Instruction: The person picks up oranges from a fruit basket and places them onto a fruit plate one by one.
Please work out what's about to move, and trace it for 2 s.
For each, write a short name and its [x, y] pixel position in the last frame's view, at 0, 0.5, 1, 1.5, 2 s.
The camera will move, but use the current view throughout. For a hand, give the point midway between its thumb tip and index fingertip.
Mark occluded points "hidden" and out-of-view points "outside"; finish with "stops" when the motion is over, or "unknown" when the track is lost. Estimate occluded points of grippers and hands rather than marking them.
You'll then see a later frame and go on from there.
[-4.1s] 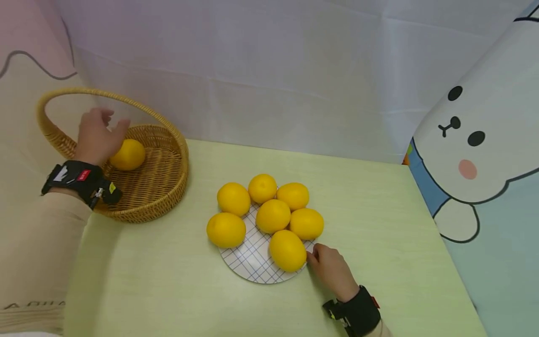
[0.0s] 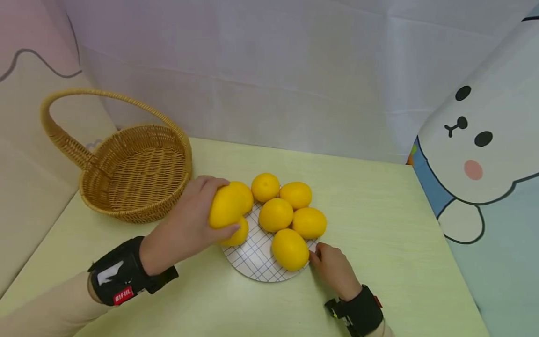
yellow-orange citrus fruit: [226, 207] [257, 244] [260, 250] stops
left hand: [232, 207] [263, 245] [267, 254] stops

